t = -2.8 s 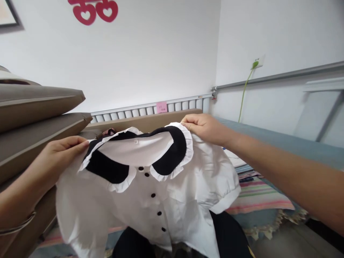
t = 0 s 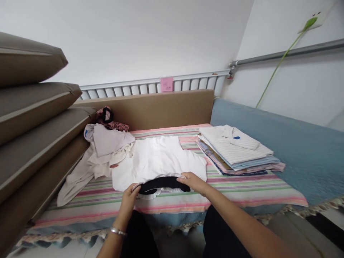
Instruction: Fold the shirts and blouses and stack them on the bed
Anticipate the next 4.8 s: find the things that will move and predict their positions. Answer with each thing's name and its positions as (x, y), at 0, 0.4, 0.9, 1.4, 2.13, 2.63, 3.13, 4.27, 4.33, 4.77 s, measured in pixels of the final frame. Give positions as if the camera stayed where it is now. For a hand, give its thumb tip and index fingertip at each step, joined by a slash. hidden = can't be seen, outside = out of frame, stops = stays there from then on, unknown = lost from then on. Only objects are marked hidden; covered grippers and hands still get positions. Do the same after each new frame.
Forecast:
white blouse with black collar: (159, 163) (158, 165) (160, 165) (156, 151) (161, 172) (160, 173) (158, 174) (162, 172) (162, 171) (165, 169)
left hand: (140, 185)/(141, 186) (137, 187)/(135, 185) (134, 204)/(143, 191) (133, 161)/(135, 160) (137, 211)/(143, 205) unknown
right hand: (177, 179)/(181, 184) (178, 181)/(175, 176) (184, 204)/(172, 195) (179, 152)/(179, 152) (192, 201)/(188, 199) (203, 167)/(204, 165) (207, 169)/(207, 160) (165, 151)/(166, 146) stops

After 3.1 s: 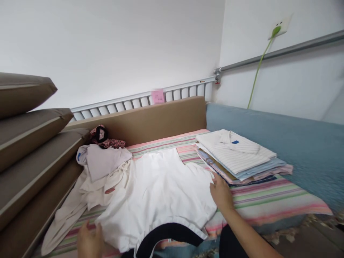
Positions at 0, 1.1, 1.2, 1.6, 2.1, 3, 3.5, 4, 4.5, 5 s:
white blouse with black collar: (159, 195) (163, 190) (164, 190) (166, 187) (166, 185) (162, 187) (163, 181) (163, 184) (161, 185) (161, 192)
right hand: (210, 182)/(209, 172) (165, 165)/(164, 160) (165, 164)/(164, 159) (165, 163)/(165, 159) (165, 163)/(165, 158) (166, 163)/(164, 159) (166, 163)/(165, 158) (166, 163)/(165, 158) (166, 163)/(164, 159) (168, 158)/(168, 153)

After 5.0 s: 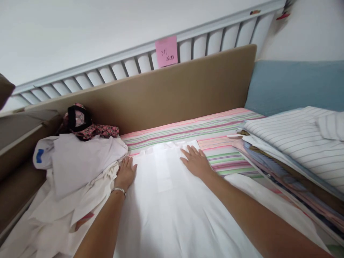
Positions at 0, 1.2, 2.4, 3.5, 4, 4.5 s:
white blouse with black collar: (172, 219) (189, 227) (159, 199) (156, 254) (160, 257) (161, 229)
left hand: (135, 165)/(131, 158) (178, 230)/(172, 204) (174, 226)/(177, 207) (153, 218)/(153, 202) (159, 225)/(164, 205) (157, 225)/(163, 214)
right hand: (182, 158)/(182, 149) (310, 218)/(290, 205) (194, 148)/(196, 150) outside outside unknown

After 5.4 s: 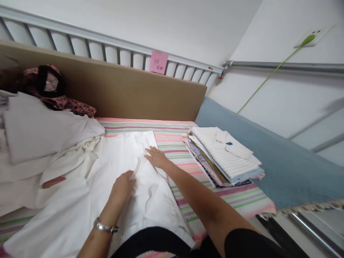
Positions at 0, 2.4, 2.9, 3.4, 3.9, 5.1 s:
white blouse with black collar: (133, 193) (136, 170) (136, 172) (134, 176) (135, 187) (143, 175)
right hand: (146, 157)/(147, 150) (101, 152)/(105, 148) (116, 137)/(119, 137) (130, 141)/(128, 141) (144, 213)/(139, 198) (172, 202)/(160, 202)

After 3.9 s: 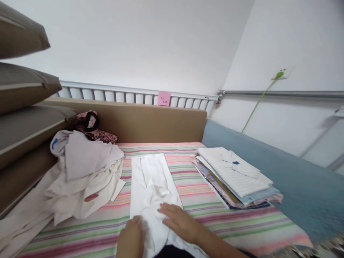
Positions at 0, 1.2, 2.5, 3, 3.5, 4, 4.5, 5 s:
white blouse with black collar: (153, 201) (159, 190) (161, 202) (163, 205) (159, 205) (161, 209) (169, 232) (167, 224)
left hand: (138, 230)/(143, 221) (138, 228)/(151, 214) (145, 194)/(149, 200) (147, 202)/(143, 197) unknown
right hand: (163, 223)/(158, 210) (186, 217)/(175, 214) (173, 186)/(171, 193) (174, 186)/(172, 188) (176, 189)/(177, 195) (187, 213)/(181, 203) (203, 215)/(195, 208) (175, 184)/(172, 177)

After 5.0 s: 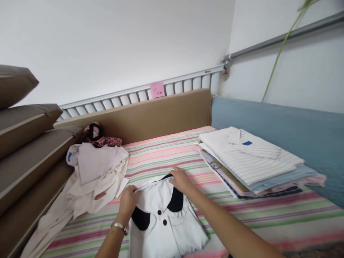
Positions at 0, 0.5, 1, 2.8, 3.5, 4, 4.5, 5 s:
left hand: (138, 191)/(139, 192) (138, 190)/(136, 190) (149, 198)/(143, 187) (129, 257)/outside (146, 236)/(143, 217) (153, 227)/(151, 211) (153, 228)/(150, 211) (178, 185)/(172, 184)
right hand: (171, 179)/(168, 172) (170, 176)/(169, 177) (170, 180)/(171, 170) (204, 224)/(203, 226) (198, 213)/(198, 218) (184, 204)/(194, 213) (187, 201)/(190, 208) (185, 203)/(188, 211)

